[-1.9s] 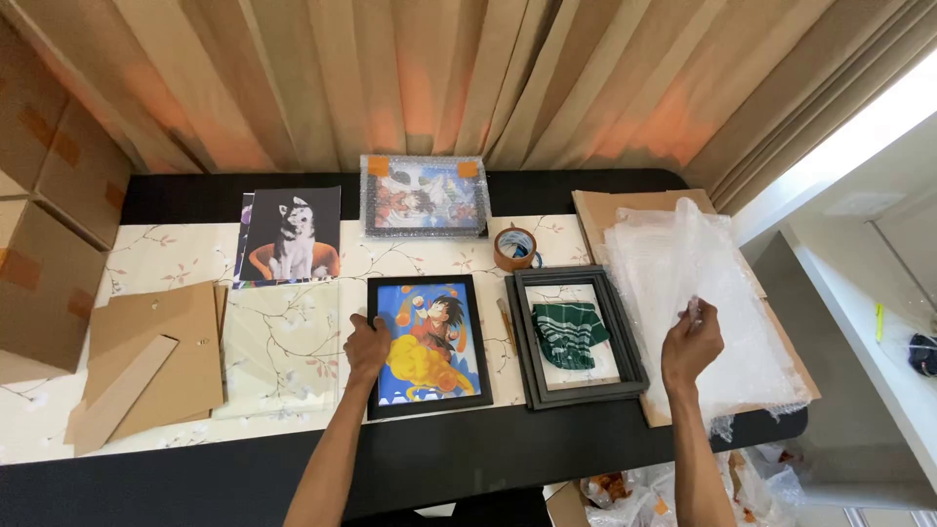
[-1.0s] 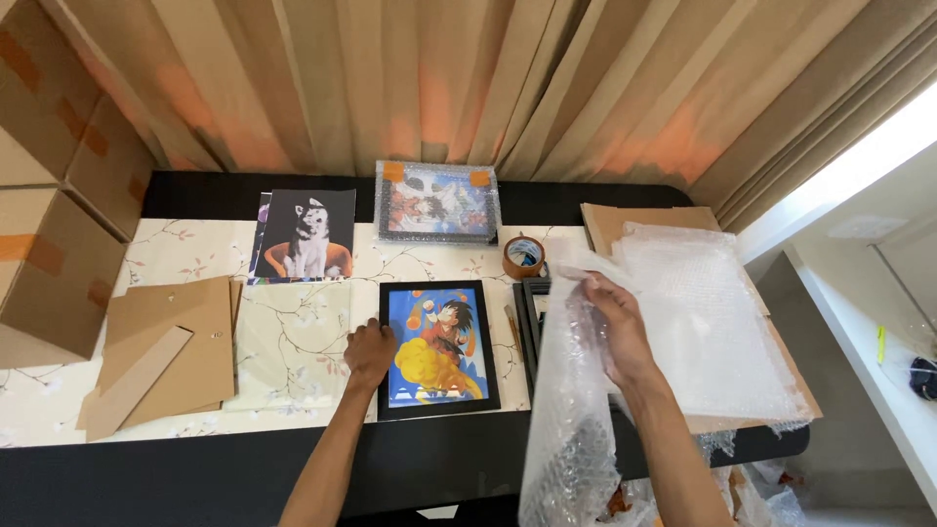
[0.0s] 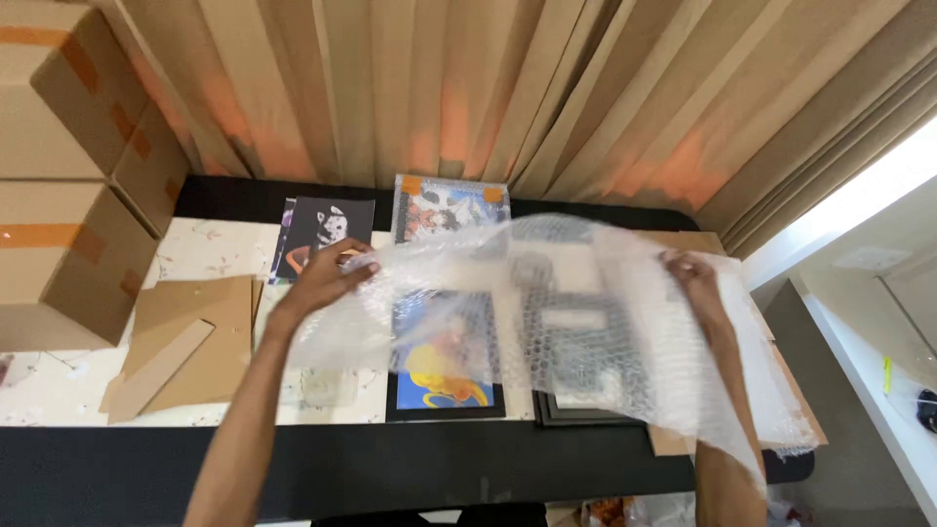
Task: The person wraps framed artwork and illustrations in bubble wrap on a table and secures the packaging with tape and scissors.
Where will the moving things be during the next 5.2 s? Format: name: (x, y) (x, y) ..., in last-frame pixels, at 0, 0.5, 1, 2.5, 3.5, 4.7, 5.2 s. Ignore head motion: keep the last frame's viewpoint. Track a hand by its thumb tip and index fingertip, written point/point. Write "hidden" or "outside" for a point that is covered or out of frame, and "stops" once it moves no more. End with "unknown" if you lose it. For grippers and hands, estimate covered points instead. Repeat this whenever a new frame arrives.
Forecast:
long bubble wrap sheet: (520, 307) (439, 340) (440, 362) (490, 355) (490, 372) (495, 372) (497, 369)
left hand: (373, 269)/(371, 252) (327, 280)/(323, 276) (314, 354)/(325, 320) (490, 320)/(490, 311) (396, 338)/(385, 338) (411, 320)/(416, 326) (423, 309)/(430, 315)
right hand: (662, 259)/(660, 257) (580, 288)/(588, 276) (591, 351)/(624, 340) (503, 343)/(516, 328) (501, 359)/(513, 347) (508, 359)/(505, 362) (510, 354)/(506, 357)

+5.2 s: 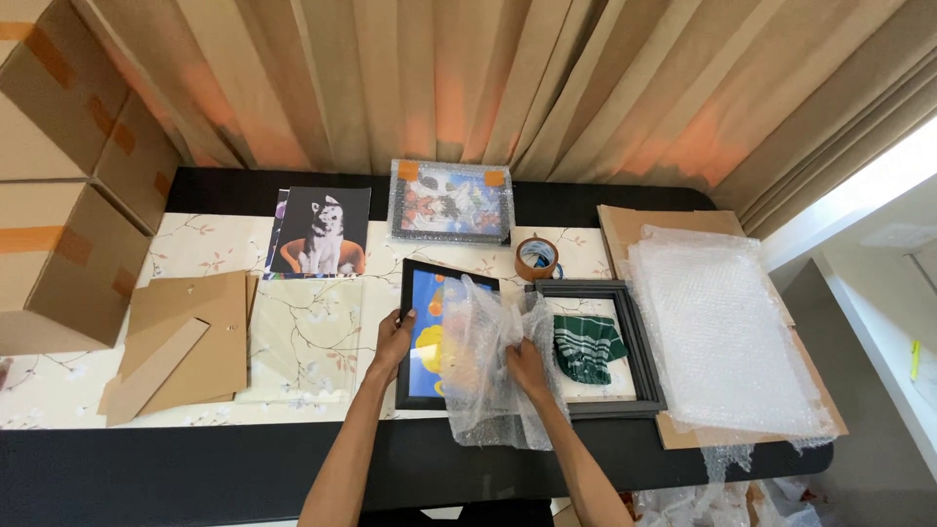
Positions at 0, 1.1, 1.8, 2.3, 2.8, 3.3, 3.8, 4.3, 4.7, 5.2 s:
black-framed Goku picture: (448, 337) (302, 277) (305, 250) (341, 260) (337, 261) (286, 229) (387, 278) (448, 324) (442, 337) (437, 333)
long bubble wrap sheet: (498, 363) (502, 328) (525, 298) (472, 331) (467, 334) (434, 342) (418, 339) stops
left hand: (416, 306)/(423, 312) (233, 276)/(246, 284) (228, 257)/(249, 261) (266, 256)/(280, 262) (261, 257)/(274, 263) (195, 230)/(220, 240) (319, 258)/(327, 263) (400, 298)/(407, 303) (385, 327)/(390, 328) (381, 336)/(381, 336)
right hand: (510, 348)/(506, 351) (515, 278)/(516, 272) (643, 256)/(639, 235) (464, 336)/(481, 310) (477, 307)/(480, 311) (346, 339)/(330, 328) (483, 281)/(453, 290) (495, 304)/(484, 318) (496, 324)/(484, 338) (486, 320)/(481, 335)

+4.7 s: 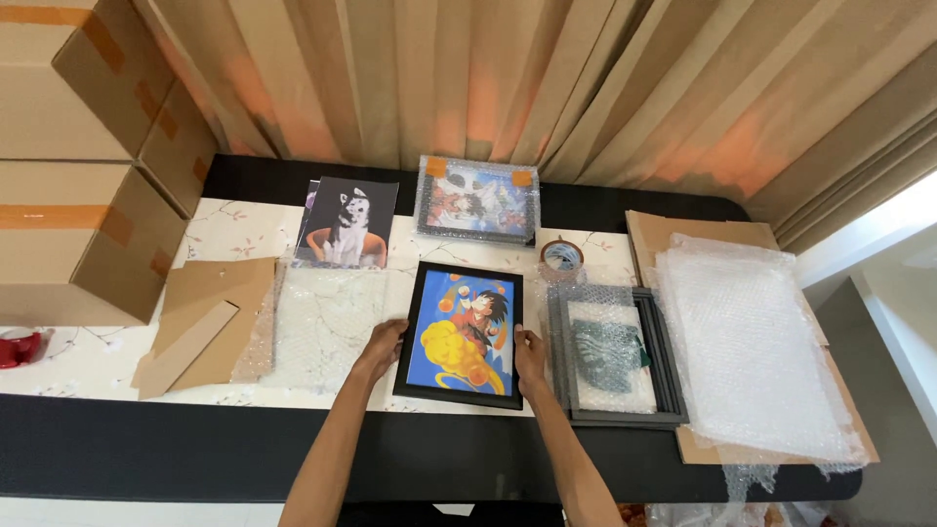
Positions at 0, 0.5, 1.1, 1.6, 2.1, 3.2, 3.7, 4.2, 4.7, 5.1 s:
left hand: (407, 320)/(411, 322) (402, 328)/(402, 329) (399, 330)/(400, 331) (393, 328)/(396, 327) (394, 332)/(387, 330) (392, 335)/(388, 336) (393, 336)/(388, 338) (309, 328)/(310, 329) (268, 337)/(262, 334) (396, 301)/(392, 291)
right hand: (518, 324)/(505, 338) (507, 320)/(501, 334) (509, 320)/(505, 331) (506, 320)/(507, 320) (505, 324)/(507, 326) (505, 333)/(504, 331) (506, 334)/(505, 331) (512, 332)/(511, 335) (522, 349)/(519, 345) (493, 325)/(490, 333)

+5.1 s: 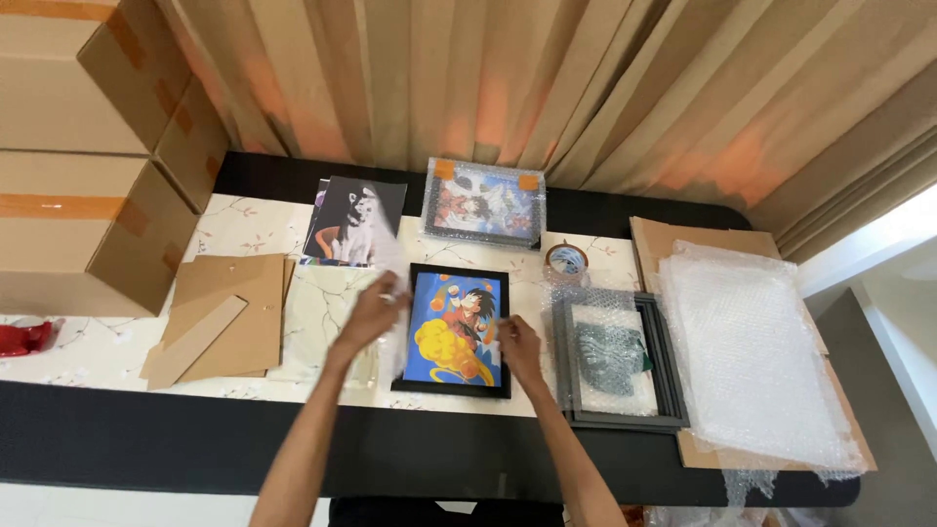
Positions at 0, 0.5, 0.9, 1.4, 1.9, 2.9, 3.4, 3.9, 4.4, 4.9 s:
long bubble wrap sheet: (461, 325) (497, 325) (500, 335) (504, 335) (504, 337) (507, 340) (513, 342) (518, 340) (519, 326) (520, 338)
left hand: (408, 295)/(404, 285) (507, 343)/(503, 337) (506, 374)/(512, 371) (508, 403)/(522, 397) (501, 402)/(513, 401) (496, 407)/(517, 397) (507, 402)/(521, 396) (508, 405)/(522, 398) (515, 365)/(529, 354) (518, 345)/(522, 334)
right hand: (501, 322)/(498, 331) (503, 317)/(504, 322) (515, 330)/(513, 333) (517, 346)/(519, 319) (507, 328)/(513, 326) (597, 315)/(606, 315) (639, 341)/(632, 352) (627, 327)/(628, 334) (615, 297)/(616, 306) (643, 326)/(644, 333)

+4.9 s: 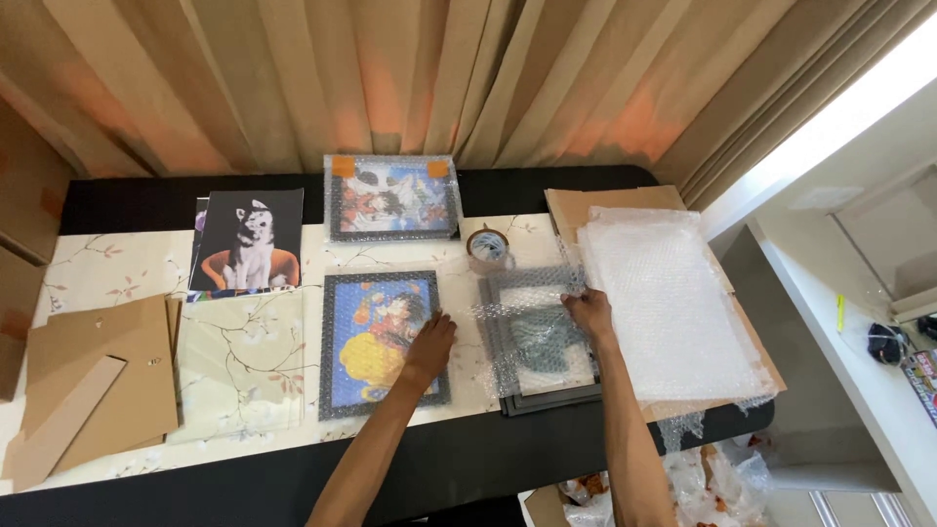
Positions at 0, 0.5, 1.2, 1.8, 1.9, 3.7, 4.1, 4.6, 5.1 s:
long bubble wrap sheet: (454, 331) (459, 325) (446, 319) (432, 328) (430, 328) (360, 339) (363, 347) (447, 326) (445, 336)
left hand: (448, 343)/(451, 330) (447, 331)/(443, 322) (447, 373)/(449, 334) (449, 373)/(445, 340) (448, 371)/(443, 346) (313, 389)/(313, 370) (331, 391)/(328, 372) (344, 383)/(341, 369) (387, 393)/(391, 365)
right hand: (567, 301)/(570, 307) (534, 273)/(534, 280) (547, 269)/(550, 276) (493, 267)/(490, 273) (486, 265)/(483, 274) (305, 325)/(304, 331) (298, 330)/(301, 332) (566, 281)/(562, 282) (420, 302)/(419, 297)

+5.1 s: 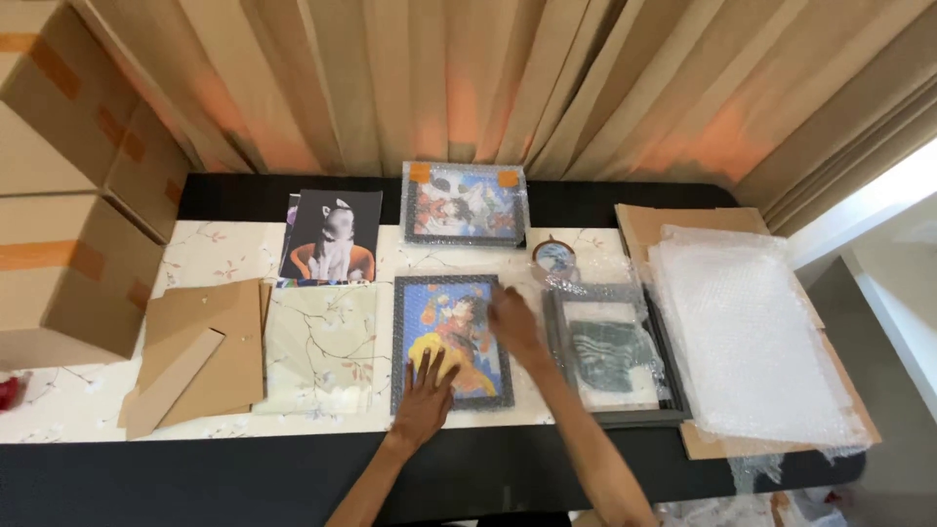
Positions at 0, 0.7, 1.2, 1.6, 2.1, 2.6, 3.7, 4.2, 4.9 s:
left hand: (454, 391)/(461, 363) (454, 401)/(470, 377) (454, 399)/(471, 379) (458, 402)/(476, 380) (458, 401)/(475, 377) (462, 398)/(476, 379) (515, 414)/(528, 401) (512, 415)/(525, 401) (522, 407)/(530, 382)
right hand: (493, 305)/(492, 301) (492, 312)/(505, 298) (502, 305)/(508, 315) (509, 295)/(506, 307) (508, 289)/(502, 288) (507, 295)/(505, 298) (505, 298)/(507, 300) (507, 296)/(507, 297) (512, 301)/(510, 302)

